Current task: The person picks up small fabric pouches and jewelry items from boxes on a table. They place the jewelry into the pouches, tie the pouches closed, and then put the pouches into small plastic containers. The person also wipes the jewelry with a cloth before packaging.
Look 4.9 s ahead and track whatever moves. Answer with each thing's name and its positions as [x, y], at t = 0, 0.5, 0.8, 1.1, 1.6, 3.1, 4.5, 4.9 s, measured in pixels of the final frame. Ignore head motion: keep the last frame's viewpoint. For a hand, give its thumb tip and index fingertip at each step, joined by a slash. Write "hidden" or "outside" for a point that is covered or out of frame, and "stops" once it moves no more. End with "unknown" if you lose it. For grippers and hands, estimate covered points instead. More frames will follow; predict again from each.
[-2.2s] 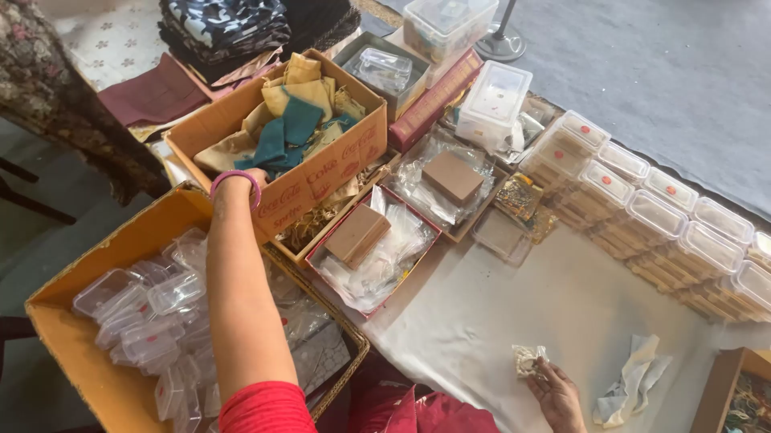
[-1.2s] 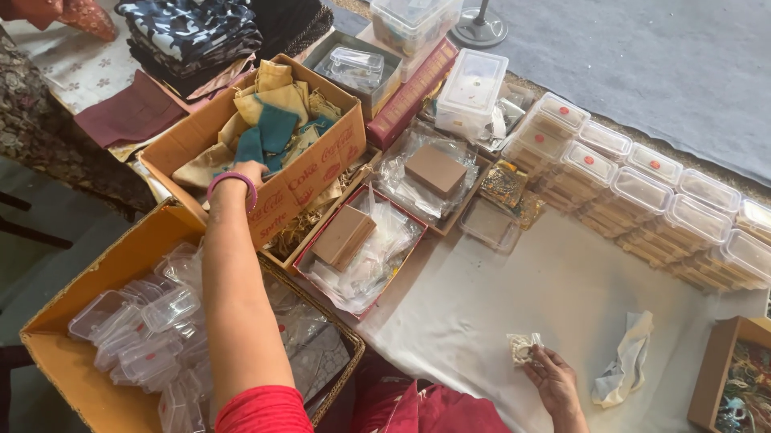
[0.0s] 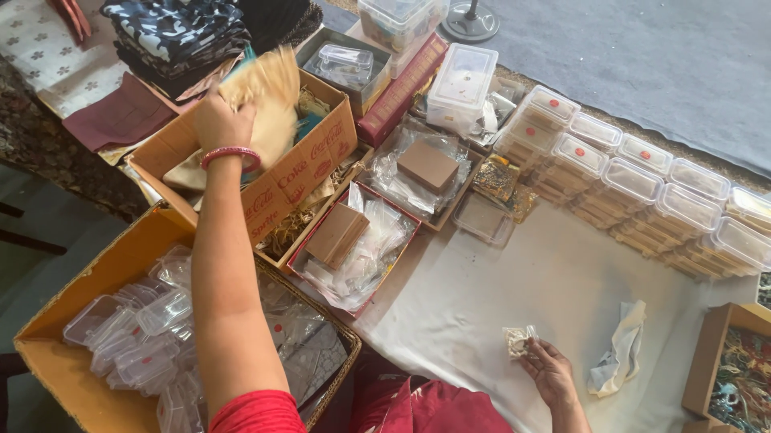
bunch of beige and teal pouches: [263, 106] [369, 174] [367, 186] [385, 157] [384, 182] [381, 187] stops
beige drawstring pouch: hidden hidden hidden hidden hidden [469, 252] [490, 297] [494, 292]
left hand: [255, 103]/[237, 96] [351, 165]/[343, 161] [347, 185]/[325, 185] [380, 143]/[365, 127] [374, 183]/[375, 184] [479, 281]/[486, 281] [503, 331]/[504, 326] [487, 319]/[490, 311]
right hand: [536, 342]/[530, 339] [534, 340]/[528, 336] [534, 341]/[530, 338] [533, 341]/[527, 337] [533, 346]/[527, 341] [531, 339]/[525, 337] [509, 335]/[525, 331] [499, 324]/[517, 313]

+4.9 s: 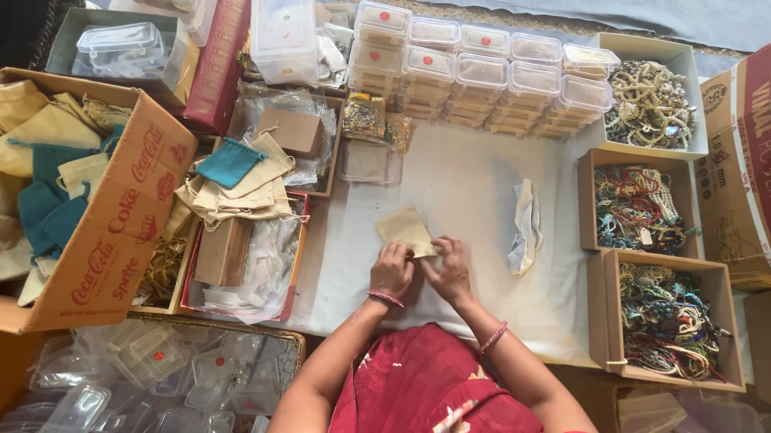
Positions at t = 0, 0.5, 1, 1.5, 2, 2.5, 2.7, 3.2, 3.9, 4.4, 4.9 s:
beige drawstring pouch: [406, 232] [414, 254] [431, 233] [430, 247] [430, 244] [430, 240] [430, 238] [431, 239] [429, 248] [430, 253] [437, 253]
left hand: [409, 261]/[409, 253] [400, 235]/[404, 235] [407, 259]/[409, 255] [409, 254]/[407, 252] [421, 267]/[429, 259] [416, 269]/[431, 247] [416, 268]/[431, 247] [420, 272]/[427, 255] [417, 279]/[422, 271] [424, 253]/[420, 246] [430, 266]/[430, 256]
right hand: [422, 260]/[434, 242] [420, 271]/[426, 247] [446, 265]/[442, 254] [444, 272]/[447, 264] [449, 268]/[439, 263] [432, 273]/[437, 257] [435, 263]/[439, 249] [435, 268]/[433, 254] [436, 281]/[431, 267] [437, 255]/[437, 249] [432, 274]/[433, 245]

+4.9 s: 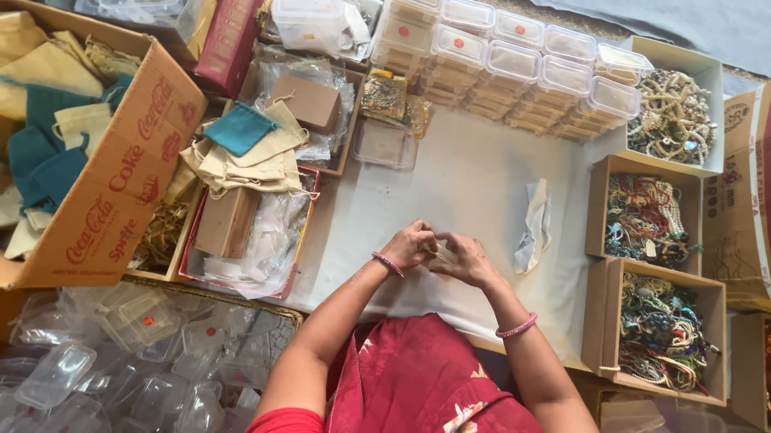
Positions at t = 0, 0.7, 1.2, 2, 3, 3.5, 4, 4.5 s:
beige drawstring pouch: [441, 247] [432, 237] [433, 236] [419, 266] [407, 212] [406, 234] hidden hidden
left hand: [432, 258]/[433, 249] [155, 337]/[133, 355] [250, 342]/[232, 366] [409, 239]/[405, 222] [399, 252]/[389, 204] [402, 263]/[395, 217] [403, 253]/[398, 243] [395, 256]/[398, 235]
right hand: [434, 267]/[437, 238] [440, 233]/[439, 230] [440, 232]/[438, 230] [436, 271]/[430, 255] [420, 222]/[423, 211] [418, 246]/[411, 238] [409, 257]/[412, 245] [417, 261]/[422, 236]

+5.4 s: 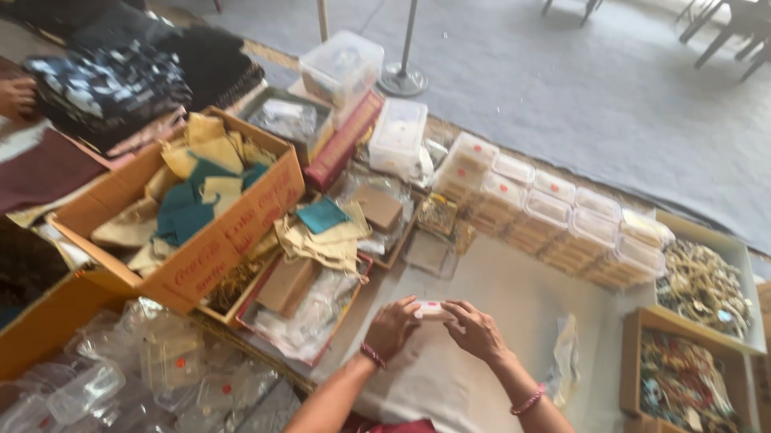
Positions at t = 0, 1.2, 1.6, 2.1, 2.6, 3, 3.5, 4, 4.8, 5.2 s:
small clear plastic container with red sticker: [432, 312] [460, 163] stops
dark green bead strand: hidden hidden hidden hidden hidden [723, 313] [435, 340] [611, 335] hidden hidden
left hand: [418, 326]/[416, 304] [411, 351]/[411, 330] [405, 341]/[403, 320] [406, 333]/[401, 312] [405, 332]/[400, 313] [406, 335]/[401, 323] [441, 332]/[441, 326] [432, 341]/[429, 323] [399, 299]/[400, 310] [406, 303]/[405, 310]
right hand: [448, 321]/[446, 301] [465, 238]/[476, 221] [652, 333]/[662, 333] [662, 349]/[660, 341] [644, 358]/[645, 352] [711, 314]/[714, 311] [447, 327]/[442, 322] [620, 332]/[617, 324] [645, 359]/[645, 355] [720, 307]/[712, 303]

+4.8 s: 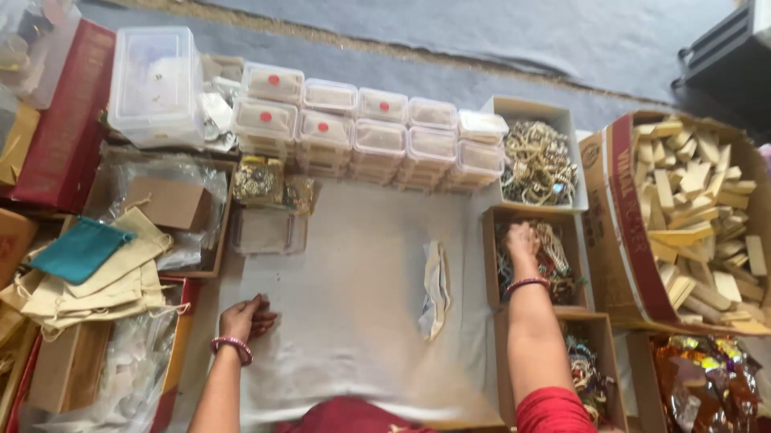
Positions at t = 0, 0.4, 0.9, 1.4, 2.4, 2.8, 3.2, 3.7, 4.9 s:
grey-green beaded necklace: hidden [543, 190] [329, 283] [303, 310] [304, 307] [320, 303] [314, 304] [313, 306] [302, 314]
white wiping cloth: [434, 290] [434, 290] [434, 290] [358, 258] [334, 288] [259, 308] [373, 258] [336, 285] [318, 297]
left hand: [259, 294]/[267, 303] [269, 294]/[274, 299] [273, 303]/[269, 298] [275, 328]/[257, 314] [272, 318]/[269, 311] [282, 317]/[272, 313] [278, 317]/[269, 310] [276, 319]/[269, 313] [275, 325]/[270, 312]
right hand: [510, 234]/[510, 229] [551, 196]/[545, 193] [374, 258]/[373, 254] [371, 277]/[363, 270] [347, 304]/[335, 296] [309, 317]/[301, 301] [376, 284]/[364, 264] [356, 307]/[348, 290] [351, 315]/[328, 302]

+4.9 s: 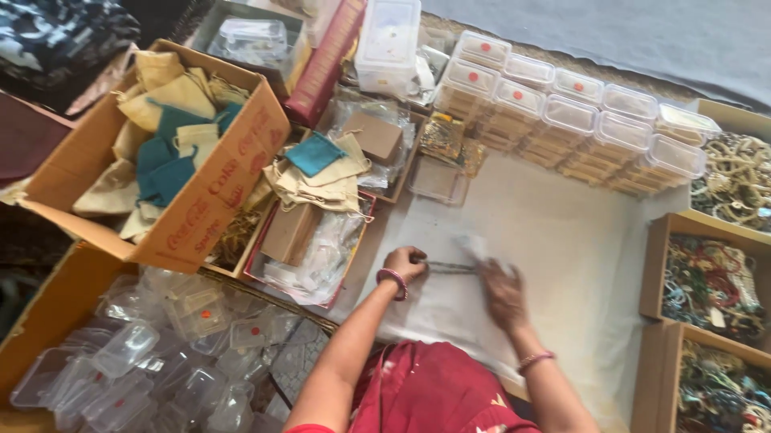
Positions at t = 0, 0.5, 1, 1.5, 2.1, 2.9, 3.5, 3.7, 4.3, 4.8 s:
grey-green beaded necklace: [451, 267] [482, 247] [465, 247] [469, 255] [467, 254] [471, 260] [462, 248] [464, 262] [472, 275] [477, 284]
white wiping cloth: [479, 251] [543, 277] stops
left hand: [427, 266]/[424, 256] [471, 231]/[472, 232] [462, 230]/[467, 233] [472, 236]/[471, 246] [461, 230]/[469, 240] [471, 244]/[473, 253] [462, 248]/[464, 245] [464, 251]/[469, 252] [472, 280]/[469, 273] [360, 234]/[353, 231]
right hand: [497, 284]/[480, 263] [479, 252]/[482, 234] [460, 264]/[463, 254] [485, 247]/[482, 251] [480, 246]/[476, 251] [486, 255]/[487, 252] [462, 269]/[460, 266] [471, 260]/[473, 256] [486, 259]/[465, 254] [482, 269]/[466, 266]

